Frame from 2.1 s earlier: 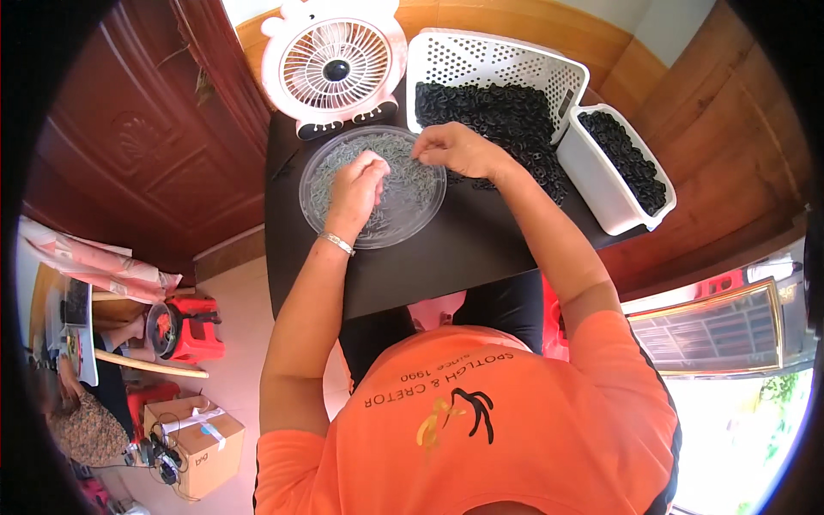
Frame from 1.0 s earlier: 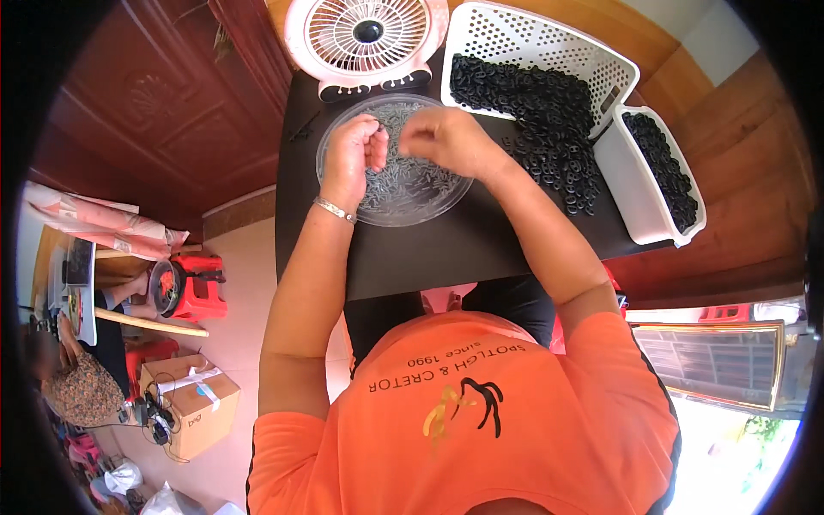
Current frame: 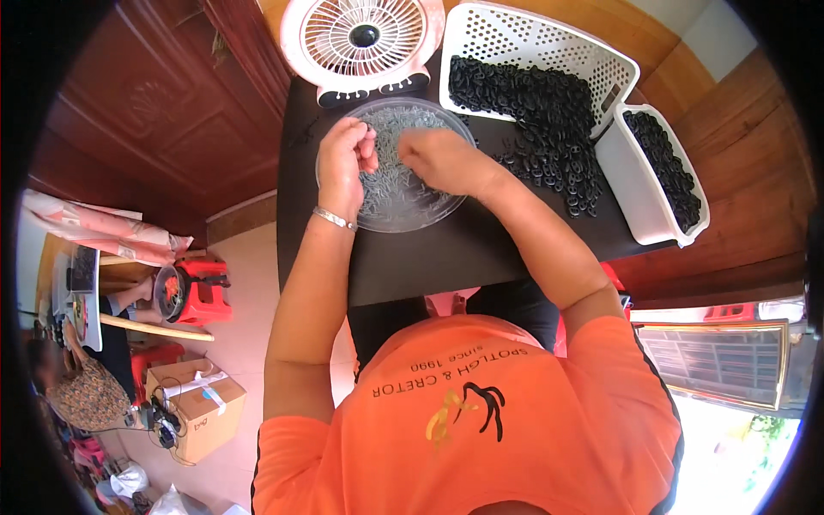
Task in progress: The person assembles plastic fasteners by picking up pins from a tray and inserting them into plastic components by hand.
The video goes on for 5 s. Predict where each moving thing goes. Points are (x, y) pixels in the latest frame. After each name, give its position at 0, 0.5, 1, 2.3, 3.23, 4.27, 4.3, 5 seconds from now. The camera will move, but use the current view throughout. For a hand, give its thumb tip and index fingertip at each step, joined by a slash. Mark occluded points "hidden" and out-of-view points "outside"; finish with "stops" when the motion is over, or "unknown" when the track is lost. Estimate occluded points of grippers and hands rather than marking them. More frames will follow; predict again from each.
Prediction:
black plastic ring: (369, 127) (399, 137) stops
black plastic ring: hidden hidden hidden hidden hidden (422, 127) (419, 128) (409, 142)
left hand: (361, 126)/(369, 135) (395, 137)/(403, 149) (398, 140)/(404, 151) (397, 138)/(400, 153) (388, 138)/(392, 152) stops
right hand: (410, 164)/(406, 158) (410, 119)/(409, 126) (409, 122)/(418, 135) (408, 124)/(411, 137) (450, 118)/(462, 118) (434, 133)/(422, 119) (431, 135)/(418, 120) (417, 146)/(417, 139)

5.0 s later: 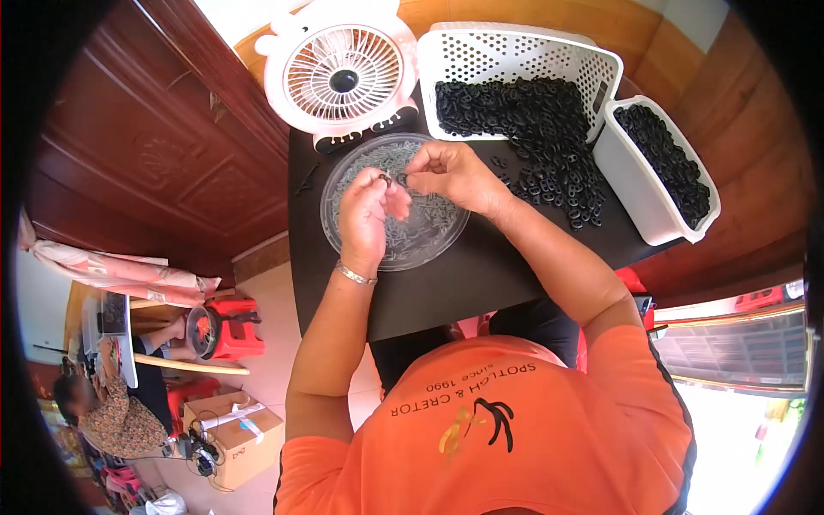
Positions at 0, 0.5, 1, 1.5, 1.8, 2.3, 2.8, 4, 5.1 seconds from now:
black plastic ring: (385, 179) (395, 181) (402, 185) (408, 186) (399, 183) (398, 182) (399, 184) (407, 189) (407, 193)
left hand: (380, 180)/(390, 189) (393, 185)/(399, 194) (397, 187)/(402, 197) (402, 188)/(410, 198) (394, 184)/(402, 195) (394, 186)/(401, 197) (397, 186)/(402, 197) (397, 184)/(413, 190) (392, 189)/(410, 201)
right hand: (412, 182)/(410, 175) (419, 172)/(415, 165) (418, 181)/(410, 174) (416, 166)/(409, 162) (414, 174)/(412, 170) (416, 175)/(413, 166) (412, 182)/(409, 175) (412, 202)/(406, 181) (411, 202)/(408, 191)

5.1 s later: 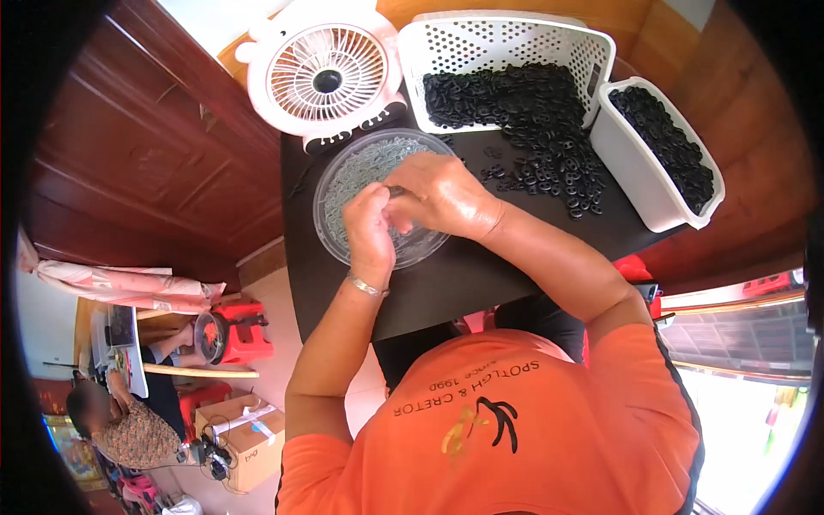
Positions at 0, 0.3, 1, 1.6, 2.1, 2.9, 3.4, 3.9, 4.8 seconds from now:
black plastic ring: hidden hidden hidden hidden (390, 168) (376, 178) (348, 175) (347, 175) (371, 178)
right hand: (398, 202)/(394, 190) (389, 205)/(394, 190) (583, 95)/(582, 89) (493, 150)/(493, 146) (396, 166)/(397, 162) (383, 182)/(378, 180) (397, 212)/(392, 202) (401, 215)/(403, 213) (397, 174)/(393, 170)

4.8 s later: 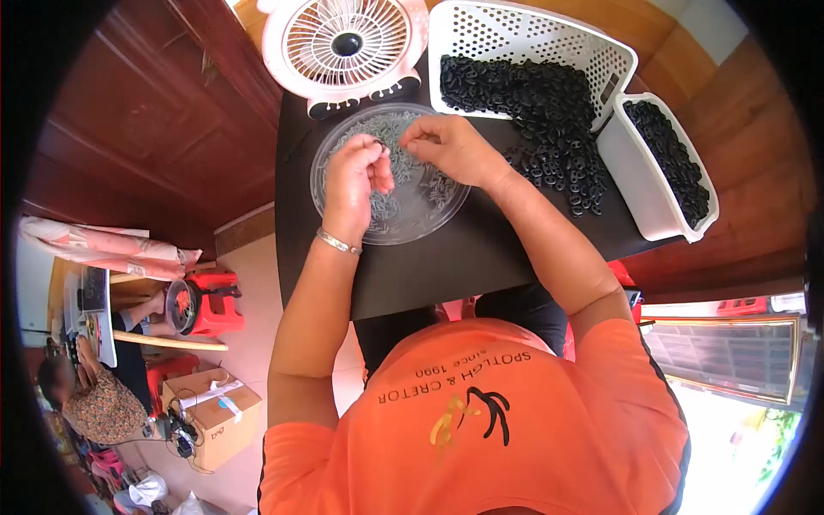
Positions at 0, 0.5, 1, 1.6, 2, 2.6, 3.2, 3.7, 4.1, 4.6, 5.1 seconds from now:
black plastic ring: (381, 147) (396, 147) (391, 152) (378, 147) (383, 150) (397, 153) (382, 146) (378, 146) (393, 149) stops
black plastic ring: hidden hidden hidden hidden (493, 122) (440, 118) (392, 138) (400, 146) (403, 137) (398, 146) (392, 145)
left hand: (373, 145)/(381, 153) (395, 154)/(399, 164) (399, 157)/(404, 165) (373, 145)/(379, 156) (379, 149)/(383, 161) (391, 151)/(397, 162) (373, 145)/(384, 153) (372, 146)/(379, 153) (388, 154)/(394, 160) (389, 154)/(395, 164) (385, 154)/(392, 158)
right hand: (408, 148)/(403, 143) (400, 134)/(416, 156) (396, 149)/(409, 157) (533, 129)/(532, 127) (508, 131)/(509, 126) (446, 125)/(437, 117) (406, 138)/(389, 129) (410, 149)/(408, 142) (413, 135)/(410, 131) (409, 150)/(405, 142) (397, 165)/(397, 144)

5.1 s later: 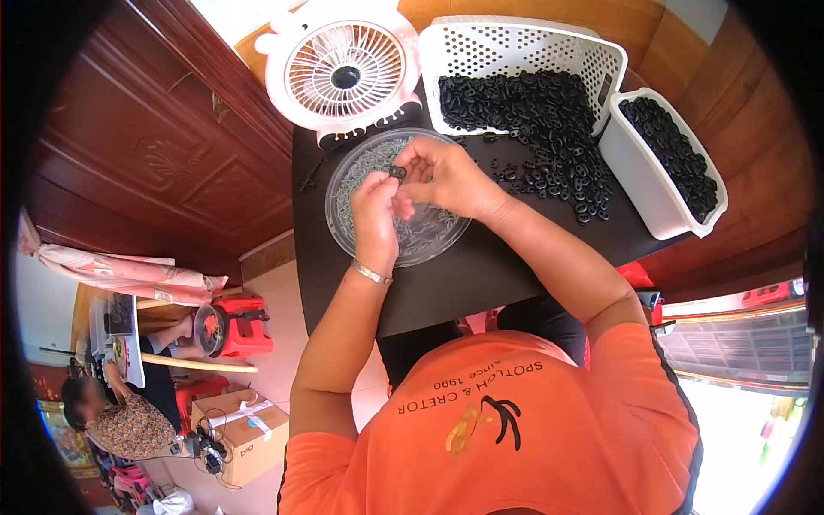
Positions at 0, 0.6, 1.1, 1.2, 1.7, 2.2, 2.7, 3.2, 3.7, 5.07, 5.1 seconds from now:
black plastic ring: (395, 175) (402, 179) (400, 180) (400, 180) (405, 184) (396, 175) (394, 178) (427, 151) hidden hidden hidden
black plastic ring: (398, 171) (403, 177) (401, 179) (401, 178) (406, 182) (397, 174) (396, 177) (429, 149) hidden hidden hidden
right hand: (404, 190)/(402, 170) (408, 200)/(402, 176) (403, 194)/(399, 169) (403, 195)/(398, 170) (406, 191)/(404, 184) (403, 189)/(398, 165) (400, 190)/(395, 171) (423, 162)/(424, 145) (646, 77)/(647, 71) (405, 162)/(410, 162) (396, 164)/(402, 165)

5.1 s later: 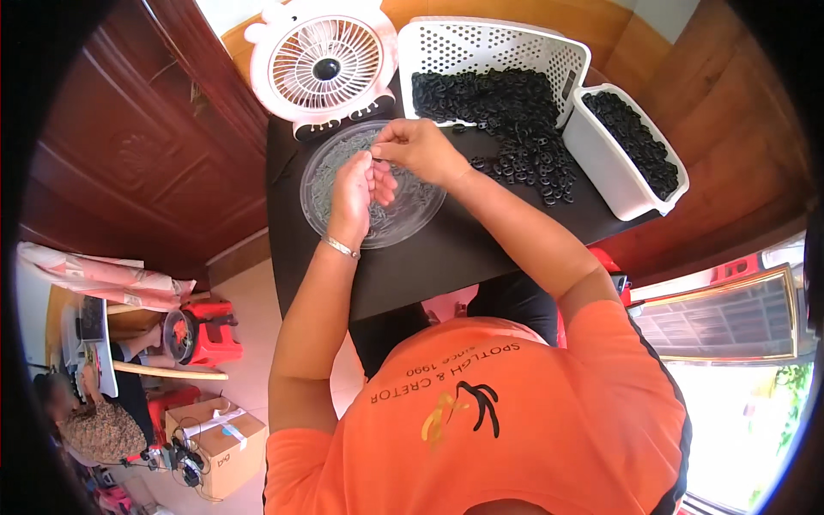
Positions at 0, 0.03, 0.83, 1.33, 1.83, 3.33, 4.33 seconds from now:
black plastic ring: (372, 154) (369, 155) (351, 156) (359, 155) (382, 162) stops
left hand: (366, 155)/(383, 167) (363, 154)/(380, 166) (350, 159)/(359, 167) (358, 159)/(365, 167) (383, 166)/(386, 171) (374, 166)/(379, 176) (377, 166)/(380, 178)
right hand: (378, 149)/(383, 150) (370, 151)/(375, 153) (404, 192)/(404, 182) (391, 161)/(387, 157) (385, 138)/(397, 162) (385, 163)/(392, 177) (392, 158)/(392, 158)

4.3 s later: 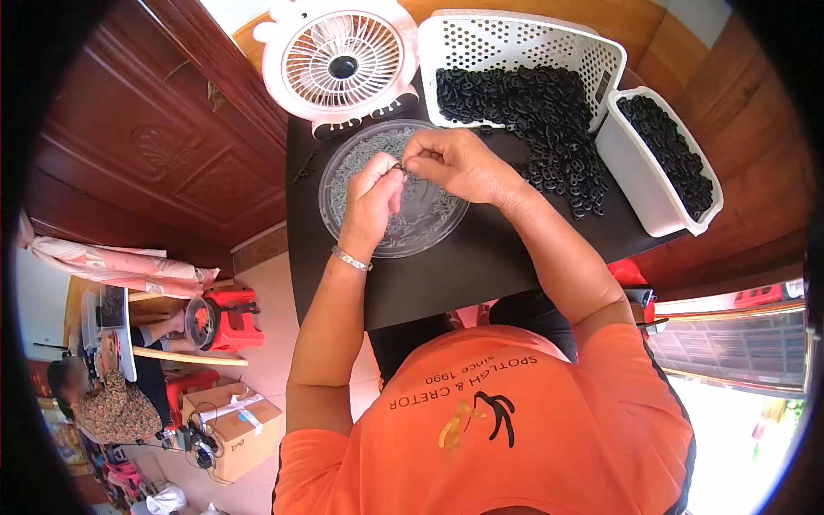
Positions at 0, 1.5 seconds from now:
right hand: (414, 164)/(414, 163) (478, 117)/(480, 114)

